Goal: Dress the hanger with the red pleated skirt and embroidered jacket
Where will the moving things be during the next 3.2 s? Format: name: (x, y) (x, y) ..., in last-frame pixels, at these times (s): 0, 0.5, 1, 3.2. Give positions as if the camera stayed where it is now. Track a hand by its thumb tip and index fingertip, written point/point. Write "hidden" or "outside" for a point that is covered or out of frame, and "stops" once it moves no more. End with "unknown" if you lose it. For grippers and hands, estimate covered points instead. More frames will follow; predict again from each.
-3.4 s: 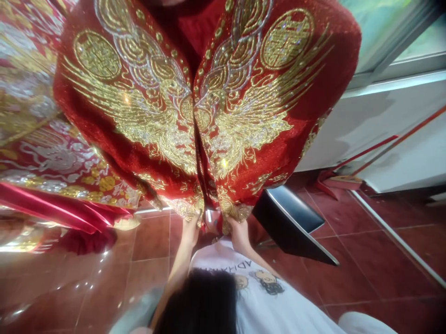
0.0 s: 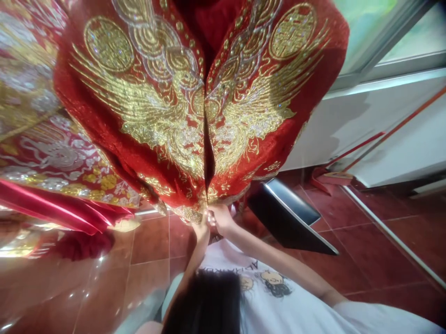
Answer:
red jacket with gold embroidery: (206, 121) (203, 121) (200, 131) (210, 139)
right hand: (205, 206)/(214, 213) (211, 119)/(215, 117) outside (298, 206)/(277, 147)

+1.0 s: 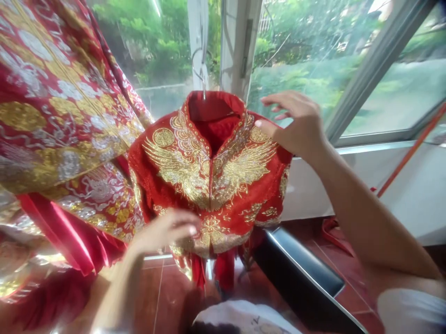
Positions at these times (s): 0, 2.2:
left hand: (199, 232)/(203, 233) (172, 125)/(160, 139)
right hand: (257, 124)/(256, 104) (261, 228)/(250, 198)

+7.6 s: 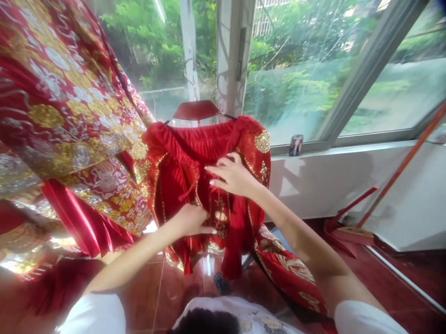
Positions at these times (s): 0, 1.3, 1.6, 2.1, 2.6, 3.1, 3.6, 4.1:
red pleated skirt: (206, 190) (208, 188) (203, 186) (204, 188) (211, 194) (206, 202) (200, 217) (180, 229)
left hand: (214, 229)/(202, 223) (193, 177)/(192, 182) (175, 163)/(172, 170) (150, 151)/(154, 145) unknown
right hand: (210, 178)/(206, 168) (203, 199)/(202, 208) (222, 192)/(222, 198) (255, 147)/(251, 144) (269, 119)/(270, 117) (273, 137)/(277, 137) (260, 169)/(260, 164) (207, 154)/(191, 170)

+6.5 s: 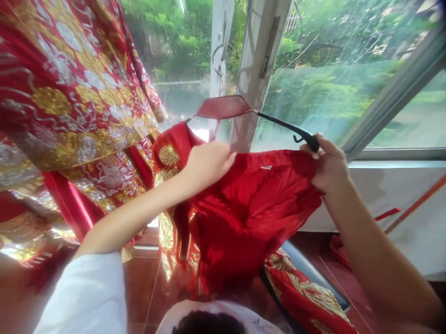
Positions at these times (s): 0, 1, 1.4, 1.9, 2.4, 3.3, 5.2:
red pleated skirt: (230, 213) (245, 183) (214, 183) (220, 186) (228, 195) (222, 189) (221, 185)
red and black hanger: (224, 108) (222, 106) (212, 104) (212, 105) (223, 106) stops
left hand: (234, 152)/(229, 153) (287, 106)/(283, 109) (262, 115)/(272, 122) (259, 119)/(269, 126) (236, 106)/(249, 85) (175, 108)/(176, 111) (173, 131)/(161, 136)
right hand: (311, 129)/(317, 150) (326, 86)/(323, 75) (258, 155)/(255, 149) (288, 129)/(286, 143) (309, 126)/(305, 141) (257, 113)/(249, 110) (209, 219)/(212, 232)

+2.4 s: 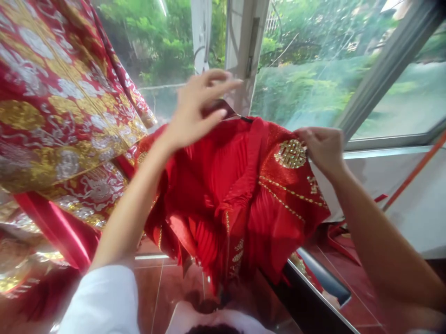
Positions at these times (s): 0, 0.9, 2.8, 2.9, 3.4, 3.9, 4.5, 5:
red pleated skirt: (223, 199) (216, 195) (215, 190) (215, 190) (226, 194) (223, 192) (222, 192) (223, 184)
left hand: (222, 111)/(234, 88) (160, 115)/(162, 118) (160, 139)/(149, 145) (161, 140)/(149, 144) (169, 160)/(151, 142) (177, 217)/(170, 213) (209, 200)/(204, 199) (205, 217)/(199, 217)
right hand: (297, 125)/(295, 140) (245, 116)/(237, 113) (206, 226)/(211, 238) (207, 227)/(212, 241) (242, 181)/(251, 184) (252, 185)/(253, 179) (234, 209)/(234, 201) (211, 215)/(213, 223)

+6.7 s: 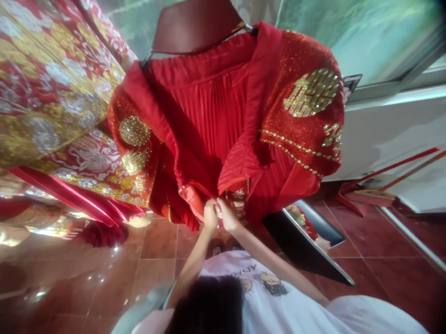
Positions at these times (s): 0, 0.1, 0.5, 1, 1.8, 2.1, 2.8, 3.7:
red pleated skirt: (223, 139) (221, 134) (222, 136) (224, 140) (213, 145) (215, 143) (225, 143) (226, 143)
left hand: (216, 206)/(218, 211) (216, 205)/(218, 209) (212, 200)/(216, 204) (210, 207)/(213, 207) (210, 198)/(217, 204) (213, 204)/(218, 207) (204, 189)/(194, 190) (189, 194)/(181, 194)

